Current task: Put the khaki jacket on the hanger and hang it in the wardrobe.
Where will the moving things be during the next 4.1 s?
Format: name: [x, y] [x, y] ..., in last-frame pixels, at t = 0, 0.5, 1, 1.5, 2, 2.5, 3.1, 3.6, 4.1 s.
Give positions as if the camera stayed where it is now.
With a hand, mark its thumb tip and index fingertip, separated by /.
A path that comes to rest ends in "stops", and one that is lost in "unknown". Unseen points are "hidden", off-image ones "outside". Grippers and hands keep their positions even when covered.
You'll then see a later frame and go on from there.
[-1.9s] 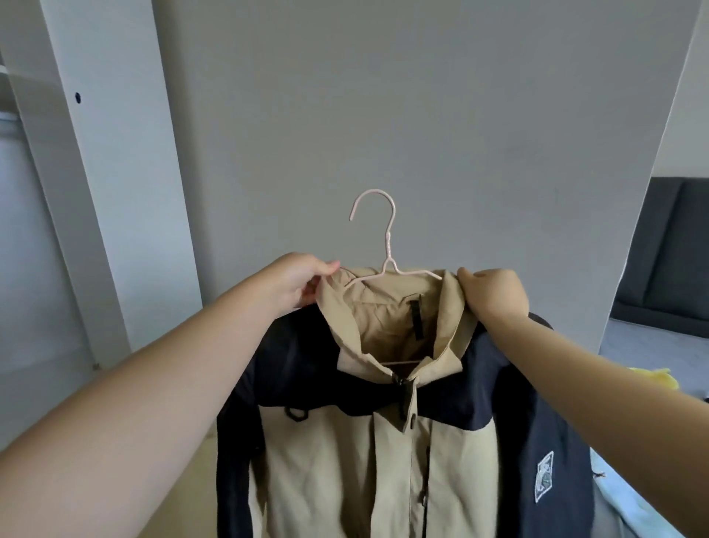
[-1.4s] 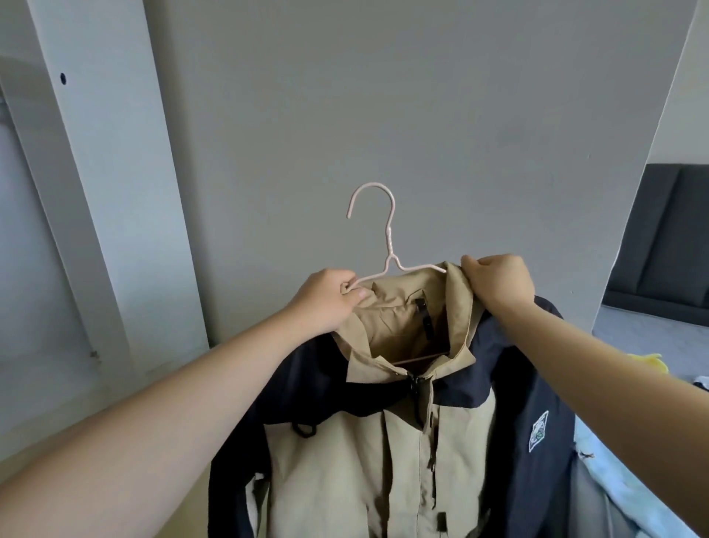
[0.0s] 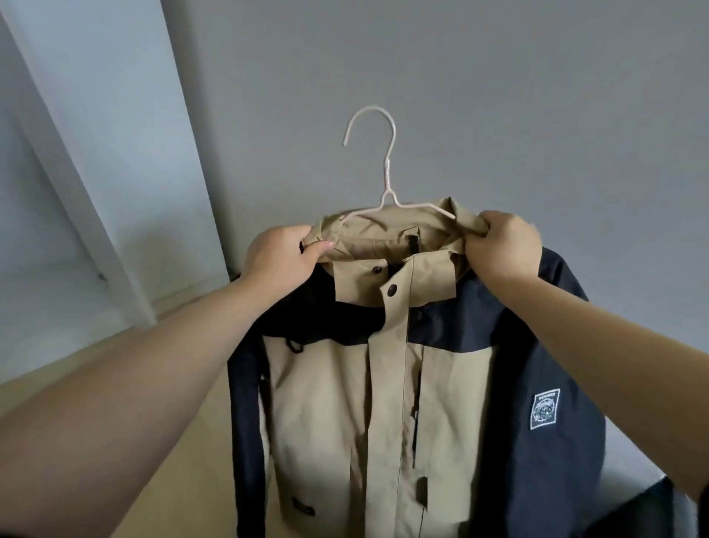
khaki and black jacket: [410, 372] outside outside outside outside outside outside outside outside
pale pink hanger: [388, 191] outside outside hidden outside outside outside outside outside
left hand: [330, 238]/[296, 256] outside outside outside outside outside outside outside outside
right hand: [479, 232]/[483, 246] outside outside outside outside outside outside outside outside

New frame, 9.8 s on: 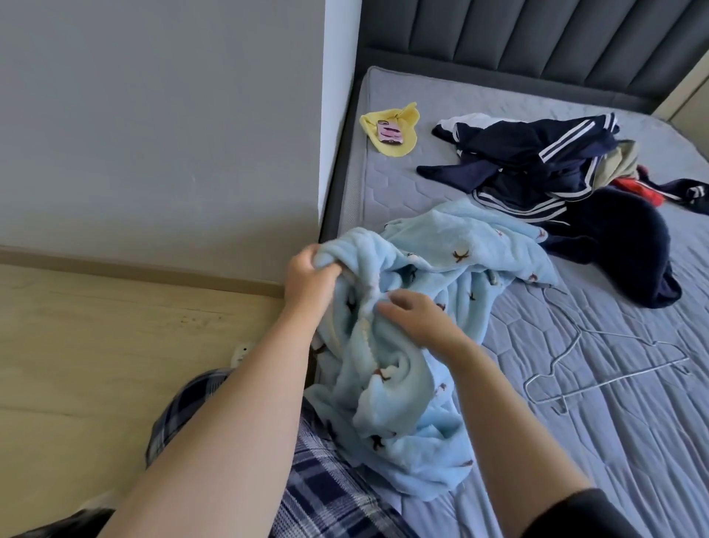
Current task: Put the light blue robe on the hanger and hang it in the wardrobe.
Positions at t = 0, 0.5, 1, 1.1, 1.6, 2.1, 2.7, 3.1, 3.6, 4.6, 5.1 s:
light blue fleece robe: [415, 333] [414, 342] [408, 349] [405, 347] [407, 352] [406, 347] [409, 356] [409, 356] [406, 354] [410, 366] [411, 363]
left hand: [340, 259]/[339, 258] [342, 309]/[375, 285] [365, 313]/[375, 317] [371, 314]/[380, 311] [366, 320]/[383, 310] [365, 306]/[372, 312] [377, 319]/[374, 328] [379, 323]/[382, 329] [385, 336]/[384, 327] [382, 340]/[384, 339] [380, 331]/[379, 332]
right hand: [378, 307]/[383, 316] [404, 312]/[394, 302] [410, 295]/[395, 287] [397, 303]/[379, 304] [389, 325]/[379, 320] [391, 323]/[389, 326] [392, 323]/[394, 333] [387, 328]/[385, 311] [386, 328]/[389, 323] [385, 365]/[380, 337] [383, 346]/[390, 338]

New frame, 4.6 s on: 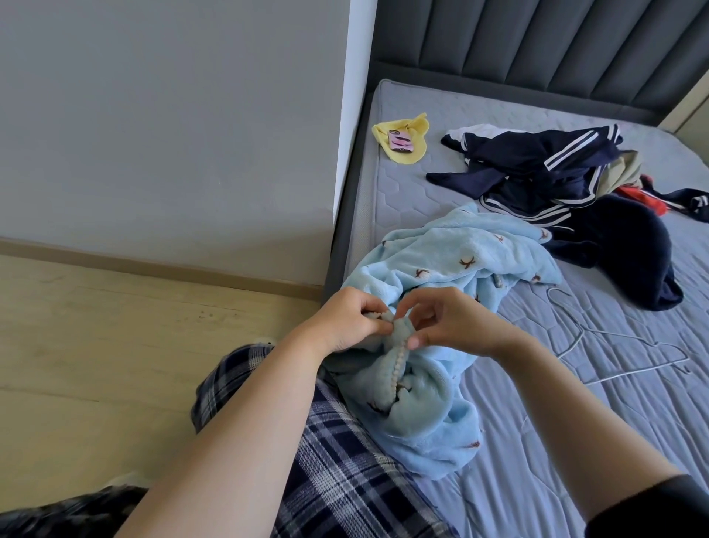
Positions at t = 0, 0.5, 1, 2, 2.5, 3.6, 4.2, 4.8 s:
light blue fleece robe: [421, 349] [422, 348] [417, 333] [419, 324] [418, 330] outside outside [31, 166]
left hand: [396, 325]/[399, 323] [393, 318]/[393, 318] [358, 273]/[358, 273] [359, 311]/[355, 315] [365, 299]/[348, 272] unknown
right hand: [399, 346]/[395, 321] [396, 332]/[403, 322] [424, 302]/[427, 304] [441, 285]/[459, 265] [391, 259]/[394, 256] unknown

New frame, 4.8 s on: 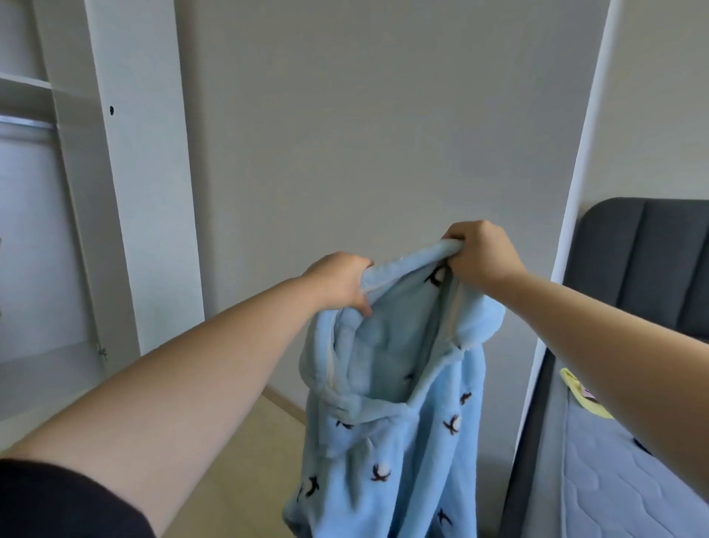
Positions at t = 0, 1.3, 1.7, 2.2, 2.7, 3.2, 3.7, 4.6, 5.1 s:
light blue fleece robe: [399, 399] [396, 424] [419, 411] [500, 276] [570, 536] outside outside outside outside
white wire hanger: outside outside outside outside outside outside outside [643, 521] [701, 519]
left hand: [373, 314]/[358, 288] [340, 323]/[349, 314] [362, 329]/[352, 320] [465, 65]/[425, 47] [523, 359]/[496, 366] [572, 521]/[538, 501] outside/[546, 537] outside/[507, 536] [509, 480]/[505, 487]
right hand: [462, 258]/[441, 250] [461, 324]/[473, 316] [473, 288]/[484, 285] outside [684, 365]/[675, 366] outside outside outside outside

